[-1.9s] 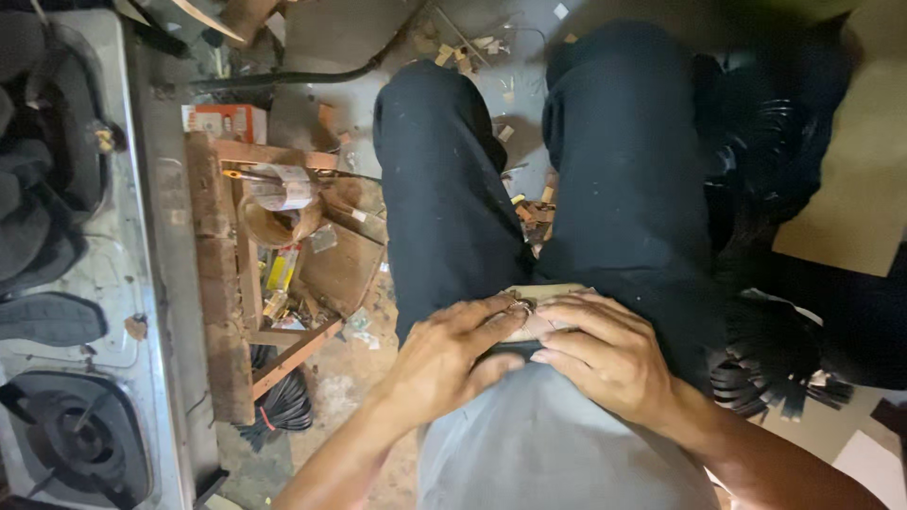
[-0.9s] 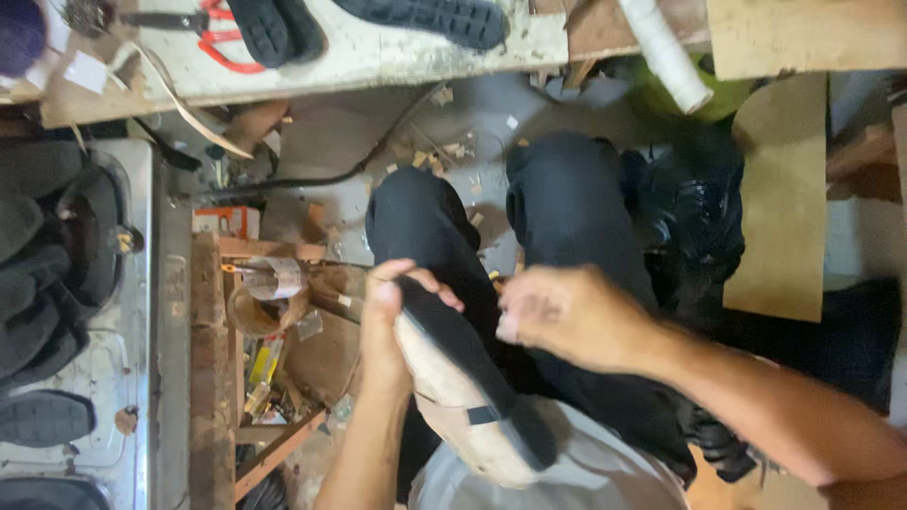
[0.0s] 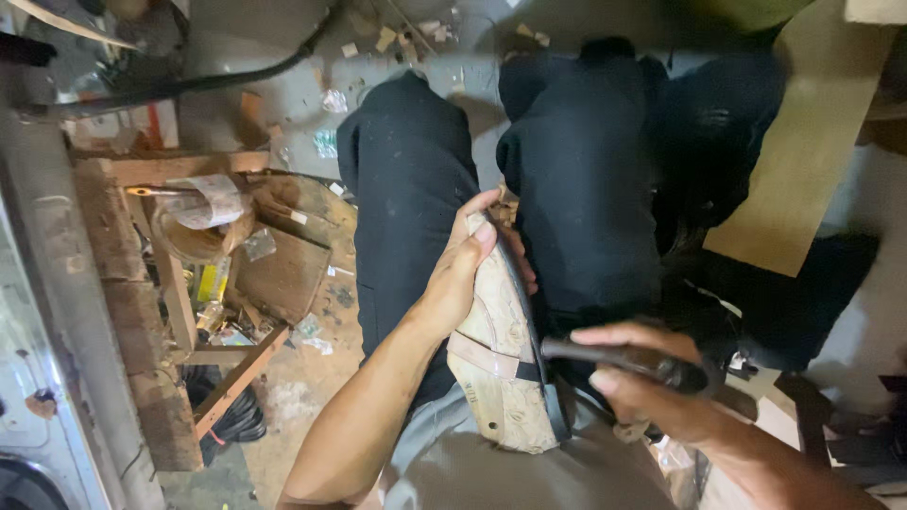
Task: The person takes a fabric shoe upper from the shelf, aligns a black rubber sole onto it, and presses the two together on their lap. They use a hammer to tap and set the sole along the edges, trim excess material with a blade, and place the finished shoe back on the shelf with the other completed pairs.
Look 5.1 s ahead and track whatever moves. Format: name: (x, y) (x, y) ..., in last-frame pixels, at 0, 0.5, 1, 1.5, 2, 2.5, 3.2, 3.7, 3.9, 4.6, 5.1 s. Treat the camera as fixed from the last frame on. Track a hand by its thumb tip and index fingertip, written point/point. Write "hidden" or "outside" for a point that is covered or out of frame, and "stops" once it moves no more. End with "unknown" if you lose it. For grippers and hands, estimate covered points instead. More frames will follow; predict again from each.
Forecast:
beige buckled shoe with black sole: (505, 347) (510, 328) (508, 323) (507, 327) (539, 331) (576, 457) (590, 442) (498, 249) (505, 244) stops
hammer with white wrapped handle: (655, 380) (638, 354) (629, 294) (625, 240) (707, 428) (757, 495) (704, 405) (666, 475) (614, 449) (645, 321) (655, 273)
left hand: (487, 229)/(496, 192) (511, 219)/(513, 192) (519, 222)/(508, 193) (546, 280)/(510, 194) (561, 372)/(555, 279) (575, 479)/(599, 426) outside (483, 266)/(545, 286) (493, 271)/(544, 288) (506, 282)/(539, 283) (522, 297)/(539, 281)
right hand: (597, 373)/(575, 335) (585, 336)/(582, 306) (580, 293)/(571, 269) (572, 248)/(559, 230) (617, 392)/(622, 342) (655, 478)/(643, 429) (636, 396)/(635, 341) (593, 426)/(594, 379) (561, 406)/(566, 383) (582, 302)/(585, 283) (603, 257)/(591, 254)

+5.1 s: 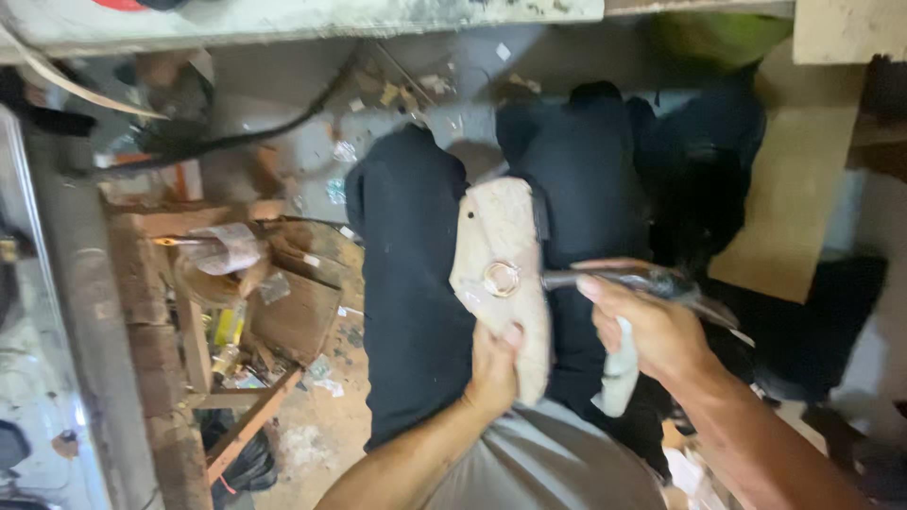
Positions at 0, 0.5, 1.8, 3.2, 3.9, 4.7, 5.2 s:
beige buckled shoe with black sole: (505, 279) (515, 319) (508, 306) (501, 337) (523, 464) (491, 311) (502, 286)
hammer with white wrapped handle: (641, 300) (652, 345) (638, 258) (678, 355) (705, 453) (580, 468) (645, 390)
left hand: (515, 328)/(534, 312) (513, 268)/(492, 243) (509, 262)/(499, 236) (504, 336)/(496, 283) (542, 497)/(538, 440) (470, 328)/(519, 318) (505, 320)/(510, 292)
right hand: (592, 286)/(581, 284) (613, 334)/(595, 305) (591, 264)/(568, 253) (624, 360)/(597, 321) (621, 468)/(592, 425) (573, 442)/(542, 420) (586, 391)/(574, 365)

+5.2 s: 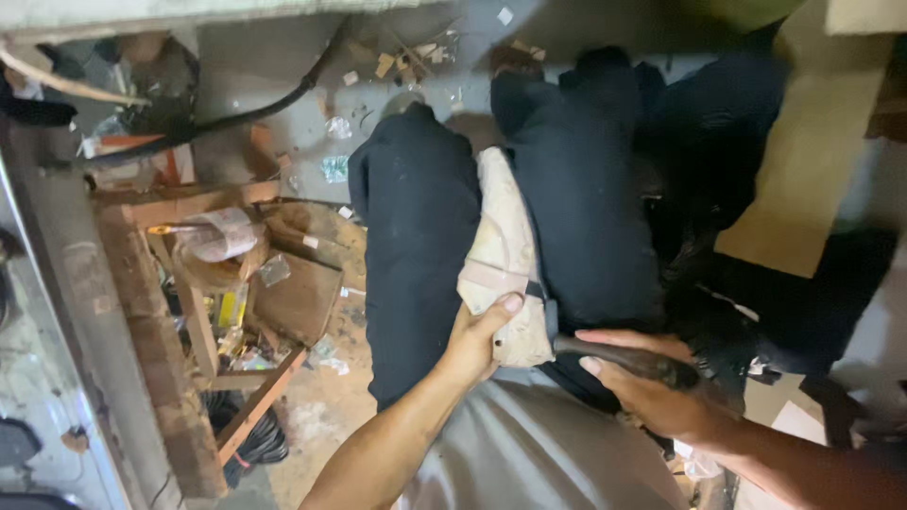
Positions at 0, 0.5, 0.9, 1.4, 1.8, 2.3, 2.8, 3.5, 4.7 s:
beige buckled shoe with black sole: (507, 266) (508, 273) (532, 282) (476, 205) (518, 203) (504, 203) (506, 203) (507, 216) (516, 199)
hammer with white wrapped handle: (652, 368) (642, 327) (644, 362) (578, 318) (765, 430) (606, 260) (678, 400) (597, 266) (720, 256)
left hand: (512, 301)/(516, 271) (514, 315)/(514, 286) (514, 365)/(513, 272) (414, 282)/(398, 222) (425, 222)/(426, 190) (415, 202)/(425, 184) (410, 202)/(420, 181) (431, 234)/(407, 183) (498, 240)/(496, 146)
right hand: (593, 370)/(580, 343) (594, 342)/(579, 340) (613, 382)/(624, 393) (561, 342)/(565, 315) (637, 360)/(634, 341) (604, 321)/(609, 277) (589, 374)/(590, 298) (580, 291)/(596, 251) (677, 304)/(687, 275)

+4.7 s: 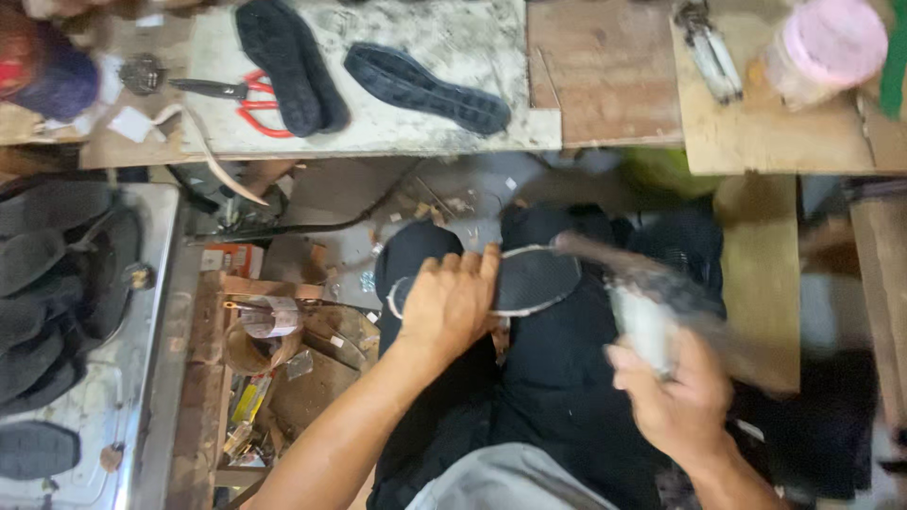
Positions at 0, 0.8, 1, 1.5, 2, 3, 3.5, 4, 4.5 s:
beige buckled shoe with black sole: (503, 280) (506, 283) (506, 281) (505, 288) (507, 287) (507, 267) (489, 264) (477, 260) (487, 276)
hammer with white wrapped handle: (645, 315) (706, 448) (577, 355) (714, 420) (620, 299) (571, 327) (575, 335) (581, 296) (665, 398)
left hand: (490, 312)/(488, 243) (493, 317)/(490, 241) (491, 308)/(491, 241) (482, 293)/(486, 246) (483, 290)/(488, 243) (489, 308)/(486, 245) (474, 307)/(479, 227) (430, 288)/(398, 243) (447, 325)/(414, 268)
right hand: (621, 352)/(627, 332) (618, 406)/(612, 390) (573, 387)/(585, 371) (624, 393)/(616, 383) (630, 327)/(630, 325) (565, 361)/(570, 326) (578, 360)/(588, 324) (564, 332)/(579, 312) (548, 375)/(565, 359)

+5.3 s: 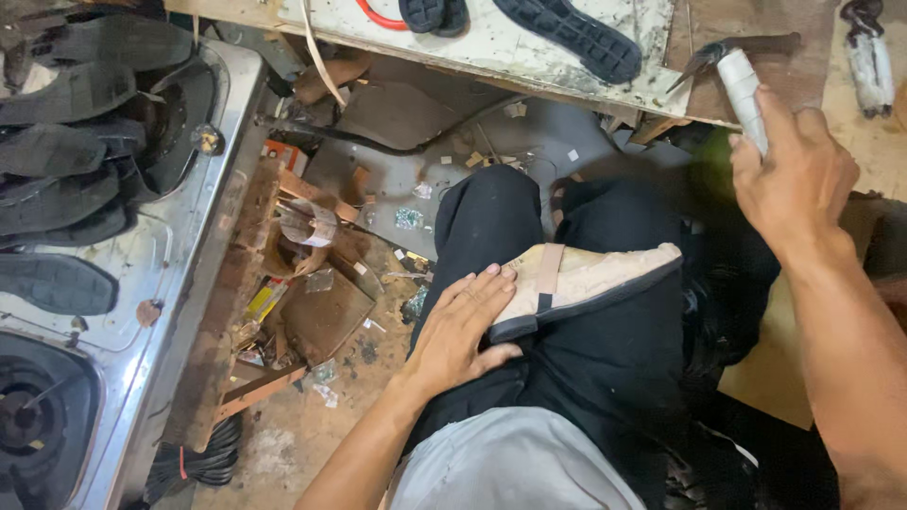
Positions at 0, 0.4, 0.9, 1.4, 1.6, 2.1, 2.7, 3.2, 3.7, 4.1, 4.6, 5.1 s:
beige buckled shoe with black sole: (570, 288) (573, 306) (576, 343) (541, 301) (439, 121) outside outside outside outside outside outside (502, 155)
hammer with white wrapped handle: (741, 88) (725, 110) stops
stacked pair of black rubber soles: (434, 14) (434, 14) (434, 14) (434, 14) (434, 14) (434, 14) (434, 14) outside (407, 13) stops
left hand: (512, 352)/(508, 286) (515, 364)/(516, 314) (517, 362)/(508, 312) (522, 348)/(514, 281) (452, 186)/(421, 141) outside outside outside outside outside outside (430, 163)/(444, 142)
right hand: (739, 145)/(763, 99) (704, 194)/(723, 168) (751, 273)/(680, 290) (692, 245)/(674, 235) (638, 256)/(643, 243) (611, 271)/(613, 256) (583, 282)/(585, 273) (580, 253)/(587, 241) (579, 258)/(581, 246) (577, 249)/(581, 238) (565, 250)/(565, 236) (586, 264)/(630, 229)

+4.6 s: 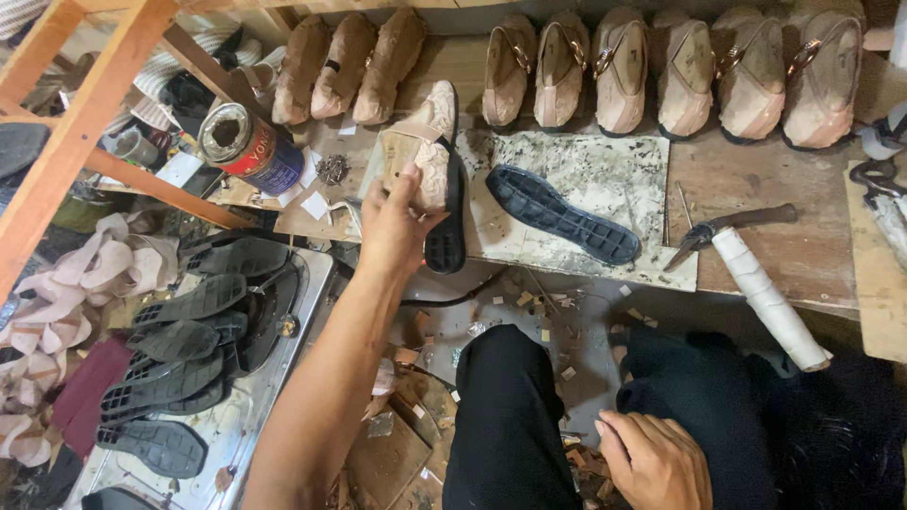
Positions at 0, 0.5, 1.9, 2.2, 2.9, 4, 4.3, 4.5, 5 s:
beige buckled shoe with black sole: (422, 153) (514, 352) outside outside outside outside outside outside outside
hammer with white wrapped handle: (751, 276) (751, 276) (751, 276) (731, 283) outside outside outside (778, 430) (808, 278)
left hand: (411, 166)/(410, 170) (442, 373)/(461, 343) outside outside outside outside outside/(469, 495) outside/(484, 474) outside
right hand: (607, 429)/(606, 412) (616, 463)/(652, 433) (711, 412)/(740, 382) (723, 305)/(735, 277) outside outside outside (756, 448)/(762, 401) (750, 293)/(754, 268)

